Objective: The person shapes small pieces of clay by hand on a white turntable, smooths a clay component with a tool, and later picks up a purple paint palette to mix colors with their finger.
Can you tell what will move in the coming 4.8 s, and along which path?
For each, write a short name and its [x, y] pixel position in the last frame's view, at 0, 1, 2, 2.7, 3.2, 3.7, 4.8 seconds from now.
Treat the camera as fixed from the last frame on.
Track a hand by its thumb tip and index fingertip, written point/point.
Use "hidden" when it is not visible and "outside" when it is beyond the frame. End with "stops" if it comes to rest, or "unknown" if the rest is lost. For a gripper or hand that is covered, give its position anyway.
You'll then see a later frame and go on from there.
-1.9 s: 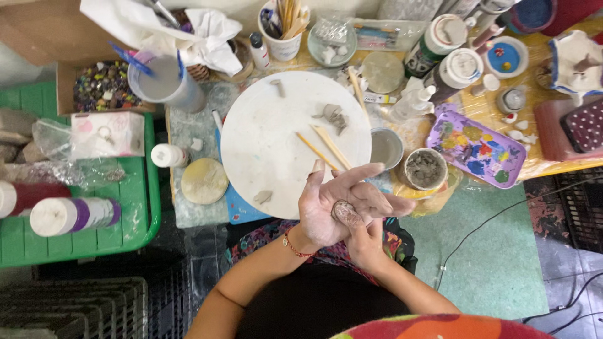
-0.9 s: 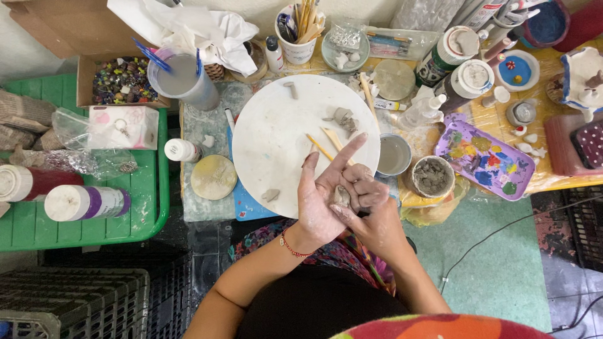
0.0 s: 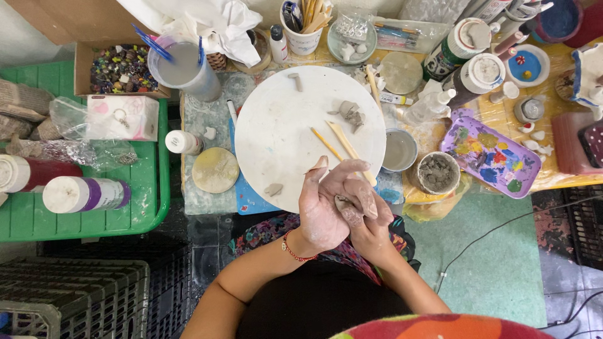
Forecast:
small gray clay ball: [345, 203] [343, 206] [287, 170] [259, 187] [247, 192] [240, 190] [258, 190]
small white angular clay piece: [347, 51] [347, 51] hidden [355, 176] [336, 186] [336, 186] [345, 175]
left hand: [317, 161]/[370, 168] [302, 154]/[383, 141] [267, 136]/[298, 121] [250, 161]/[275, 161] [237, 167]/[260, 169] [226, 163]/[248, 165] [248, 165]/[270, 169]
right hand: [346, 205]/[342, 192] [344, 208]/[340, 181] [344, 44]/[334, 39] [355, 183]/[367, 166] [333, 212]/[348, 172] [320, 212]/[349, 184] [342, 185]/[361, 165]

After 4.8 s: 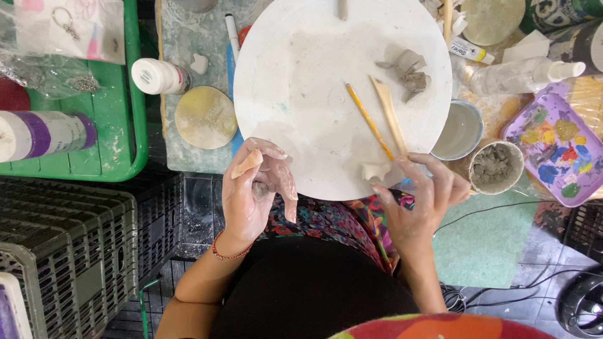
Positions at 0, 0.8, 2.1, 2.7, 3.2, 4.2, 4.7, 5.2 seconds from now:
small gray clay ball: [260, 189] [235, 192] [318, 209] [307, 191] [300, 180] [314, 200] hidden hidden
small white rounded clay piece: hidden hidden hidden hidden hidden [413, 195] [387, 213] [392, 203]
left hand: [249, 153]/[280, 157] [211, 153]/[245, 157] [281, 150]/[345, 110] [295, 163]/[340, 113] [295, 143]/[320, 116] [363, 203]/[368, 156] [369, 218]/[378, 192] [349, 205]/[353, 172]
right hand: [368, 182]/[400, 163] [372, 187]/[377, 163] [304, 235]/[313, 124] [266, 226]/[268, 121] outside [406, 204]/[416, 174] [401, 206]/[379, 190] [397, 206]/[396, 188]

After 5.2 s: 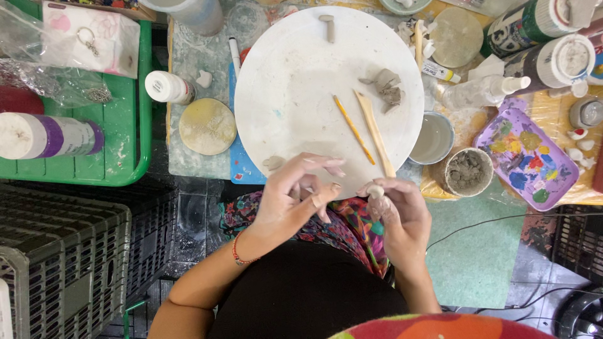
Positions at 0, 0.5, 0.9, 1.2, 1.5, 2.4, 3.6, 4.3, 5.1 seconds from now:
left hand: [337, 192]/[340, 164] [362, 204]/[370, 192] [358, 197]/[366, 190] [356, 191]/[367, 193] [322, 169]/[351, 175] [320, 161]/[348, 168] [329, 165]/[351, 174] [323, 166]/[347, 173] [350, 179]/[368, 189]
right hand: [381, 200]/[380, 184] [368, 207]/[381, 192] [373, 201]/[387, 196] [378, 193]/[388, 194] [433, 67]/[441, 64] [466, 171]/[468, 167] [470, 183]/[489, 178] [461, 179]/[464, 179] [448, 189]/[459, 183]

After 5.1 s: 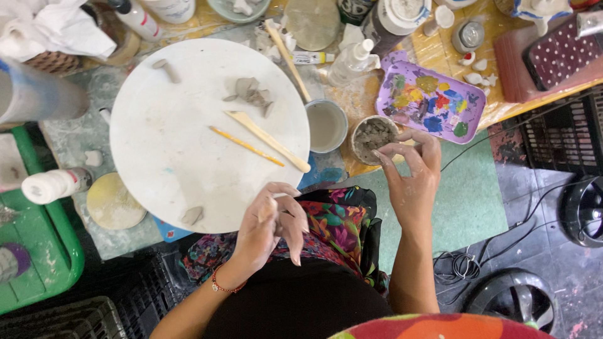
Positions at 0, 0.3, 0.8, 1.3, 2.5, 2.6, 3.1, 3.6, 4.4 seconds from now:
left hand: [267, 197]/[297, 193] [338, 191]/[351, 191] [376, 166]/[364, 165] [391, 151]/[380, 154] [392, 155]/[378, 157] stops
right hand: [379, 157]/[384, 148] [379, 154]/[382, 144] [465, 99]/[479, 89] [472, 84]/[495, 53] [467, 75]/[479, 66] [465, 73]/[477, 61] [463, 84]/[479, 69] [461, 84]/[474, 72] [466, 80]/[476, 66]

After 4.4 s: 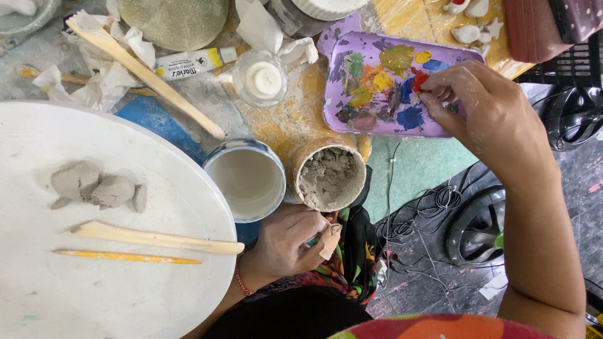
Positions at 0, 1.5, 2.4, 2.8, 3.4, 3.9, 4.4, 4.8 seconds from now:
right hand: [422, 103]/[435, 84] [423, 98]/[438, 86] [418, 99]/[435, 83] [419, 95]/[438, 81] [414, 93]/[440, 82] [423, 98]/[434, 83] [422, 89]/[439, 84] [436, 81]/[444, 75]

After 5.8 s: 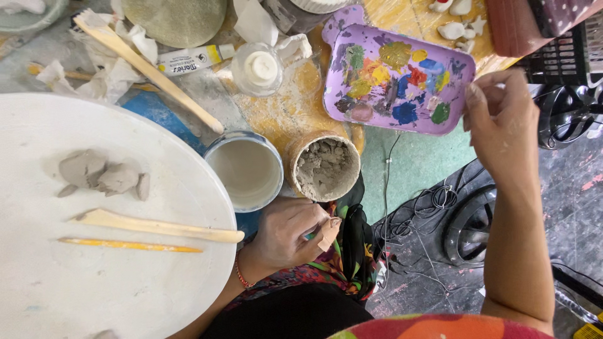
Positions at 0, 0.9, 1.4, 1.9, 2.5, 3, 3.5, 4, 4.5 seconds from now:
purple paint palette: [399, 79] [333, 242] [275, 282] [269, 298] [266, 305] [269, 297] [268, 299] [264, 308] [264, 305]
left hand: [336, 222]/[321, 226] [321, 289]/[321, 272] [274, 301]/[275, 303] [272, 322]/[276, 323] [272, 321]/[277, 323] [273, 318]/[274, 322] [272, 323]/[274, 323] [268, 326]/[272, 327] [268, 329]/[281, 312]
right hand: [471, 88]/[478, 90] [431, 255]/[445, 248] [333, 291]/[333, 249] [330, 301]/[338, 271] [323, 308]/[335, 261] [329, 297]/[326, 259] [335, 295]/[327, 262] [327, 307]/[327, 280] [325, 301]/[328, 276]

